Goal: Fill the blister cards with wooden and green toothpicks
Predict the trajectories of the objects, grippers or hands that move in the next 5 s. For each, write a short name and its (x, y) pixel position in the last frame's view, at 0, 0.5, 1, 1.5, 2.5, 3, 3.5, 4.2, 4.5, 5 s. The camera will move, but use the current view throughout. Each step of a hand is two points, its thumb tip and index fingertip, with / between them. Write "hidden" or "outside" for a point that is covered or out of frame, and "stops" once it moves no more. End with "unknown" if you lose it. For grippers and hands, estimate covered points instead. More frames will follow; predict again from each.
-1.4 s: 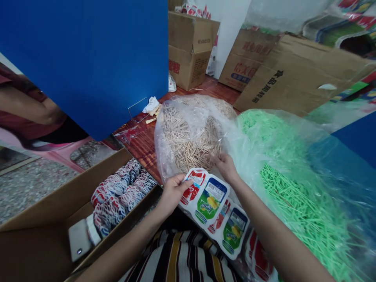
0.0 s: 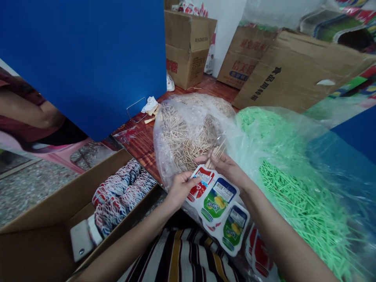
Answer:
red and green twin-bottle blister card: (210, 195) (206, 188) (203, 190) (205, 192) (206, 196) (210, 191) (215, 193) (226, 195) stops
bunch of wooden toothpicks: (214, 156) (209, 155) (205, 158) (209, 160) (205, 169) hidden hidden hidden hidden hidden
left hand: (203, 177)/(202, 180) (204, 176)/(201, 175) (207, 172)/(204, 173) (208, 174)/(206, 175) (203, 168)/(204, 177) (203, 165)/(207, 174) (210, 167)/(212, 177) (225, 191)/(219, 186) (229, 195)/(223, 191) (230, 198)/(225, 194)
right hand: (212, 157)/(206, 158) (206, 158)/(195, 159) (206, 152)/(200, 149) (222, 143)/(219, 142) (206, 176)/(199, 159) (213, 183)/(206, 166) (217, 186)/(211, 173) (230, 181)/(222, 174) (235, 186)/(228, 180) (237, 195)/(229, 189)

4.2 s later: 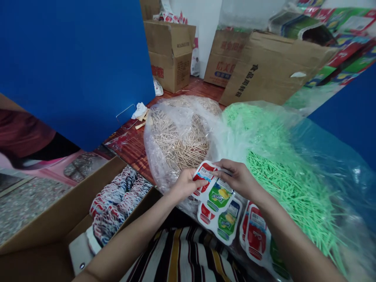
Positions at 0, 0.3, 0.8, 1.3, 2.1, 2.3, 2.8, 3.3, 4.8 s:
red and green twin-bottle blister card: (213, 186) (217, 188) (214, 187) (215, 190) (215, 191) (221, 195) (232, 205) (227, 201) (216, 193)
left hand: (212, 183)/(208, 179) (215, 186)/(211, 184) (216, 189)/(213, 186) (215, 190)/(211, 187) (223, 187)/(219, 182) (228, 191)/(224, 182) (240, 203)/(234, 194) (234, 195)/(228, 191) (223, 188)/(214, 178)
right hand: (215, 172)/(209, 167) (220, 176)/(214, 172) (221, 184)/(215, 180) (223, 179)/(221, 177) (224, 179)/(227, 185) (229, 184)/(232, 189) (242, 194)/(244, 200) (267, 170)/(261, 170) (255, 174)/(252, 168)

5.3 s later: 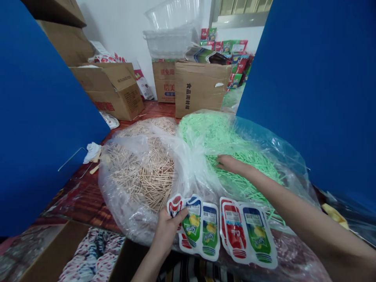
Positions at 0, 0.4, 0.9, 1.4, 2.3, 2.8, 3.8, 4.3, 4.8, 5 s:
red and green twin-bottle blister card: (185, 215) (185, 215) (183, 214) (184, 216) (185, 217) (191, 215) (189, 209) (186, 210) (192, 209) (195, 211)
bunch of green toothpicks: hidden hidden hidden hidden (224, 163) (226, 164) (226, 162) (231, 163) (232, 165) (232, 167)
left hand: (187, 206)/(182, 197) (188, 207)/(182, 197) (185, 206)/(178, 196) (187, 207)/(178, 195) (189, 208)/(184, 199) (196, 203)/(191, 197) (190, 199)/(183, 191) (190, 204)/(187, 195) (195, 203)/(193, 197) (198, 202)/(196, 195)
right hand: (216, 166)/(218, 166) (220, 173)/(215, 168) (224, 165)/(227, 166) (221, 175)/(219, 172) (220, 166)/(225, 168) (218, 165)/(226, 171) (222, 159)/(221, 164) (224, 159)/(223, 163) (230, 160)/(225, 166) (232, 161)/(227, 166)

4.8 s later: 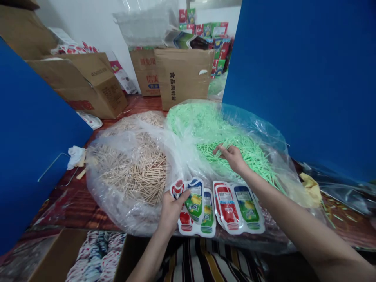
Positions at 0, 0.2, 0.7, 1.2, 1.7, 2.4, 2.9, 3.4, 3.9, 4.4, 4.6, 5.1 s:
red and green twin-bottle blister card: (187, 197) (191, 198) (189, 198) (189, 193) (192, 189) (189, 189) (186, 188) (183, 189) (183, 187) (184, 184) (182, 185) (181, 187)
bunch of green toothpicks: (222, 150) (221, 152) (203, 166) (196, 168) (199, 164) hidden hidden hidden hidden hidden hidden hidden
left hand: (190, 191)/(188, 186) (193, 189)/(191, 184) (193, 189)/(191, 182) (192, 185)/(190, 176) (194, 182)/(193, 174) (192, 184)/(190, 179) (190, 184)/(188, 179) (189, 186)/(186, 183) (185, 187)/(183, 182) (183, 188)/(182, 184) (181, 188)/(180, 184) (180, 189)/(179, 184)
right hand: (219, 147)/(216, 153) (221, 146)/(217, 152) (202, 162)/(196, 167) (191, 169)/(186, 175) (198, 160)/(194, 164) (196, 167)/(187, 172) (196, 182)/(190, 167) (194, 189)/(193, 181) (189, 187)/(189, 184) (190, 185)/(191, 180) (189, 187)/(190, 181) (189, 189)/(186, 183)

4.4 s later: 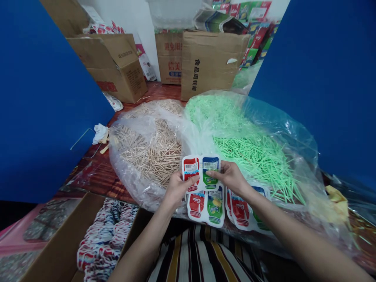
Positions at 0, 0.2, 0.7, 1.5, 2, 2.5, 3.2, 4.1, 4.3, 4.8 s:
red and green twin-bottle blister card: (201, 172) (199, 173) (197, 175) (199, 178) (221, 193) (251, 205) (248, 213) stops
red and green twin-bottle blister card: (206, 203) (206, 203) (206, 203) (206, 203) (206, 203) (206, 203) (205, 202) (188, 202) (176, 211) (161, 206)
left hand: (200, 176)/(198, 172) (198, 176)/(196, 172) (197, 177)/(194, 172) (194, 178)/(194, 176) (217, 197)/(215, 194) (233, 199)/(229, 199) (191, 190)/(190, 195) (178, 188)/(179, 195) (167, 195)/(168, 201) (155, 193)/(157, 197)
right hand: (207, 175)/(207, 171) (207, 176)/(206, 171) (205, 178)/(202, 173) (211, 178)/(206, 175) (235, 192)/(234, 197) (260, 197)/(265, 190) (210, 182)/(208, 179) (183, 167)/(185, 174) (168, 163)/(171, 160) (166, 164)/(167, 164)

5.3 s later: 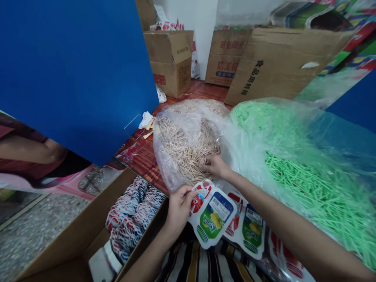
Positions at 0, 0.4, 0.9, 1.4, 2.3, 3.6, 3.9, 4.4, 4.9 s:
red and green twin-bottle blister card: (209, 211) (210, 209) (213, 205) (229, 209) (234, 215) (282, 237) (293, 246) (295, 244) (326, 247)
bunch of wooden toothpicks: (205, 162) (203, 163) (217, 155) (222, 165) hidden hidden hidden hidden hidden
left hand: (195, 191)/(197, 195) (195, 190)/(197, 193) (198, 186)/(199, 188) (205, 185)/(207, 188) (210, 190)/(208, 190) (220, 195)/(217, 194) (226, 197)/(223, 196) (240, 214)/(234, 207) (247, 207)/(241, 201)
right hand: (202, 165)/(203, 166) (198, 166)/(201, 168) (215, 152)/(213, 156) (218, 166)/(213, 169) (227, 173)/(220, 161) (236, 194)/(227, 183) (238, 212)/(226, 195) (245, 204)/(235, 200) (255, 198)/(251, 198)

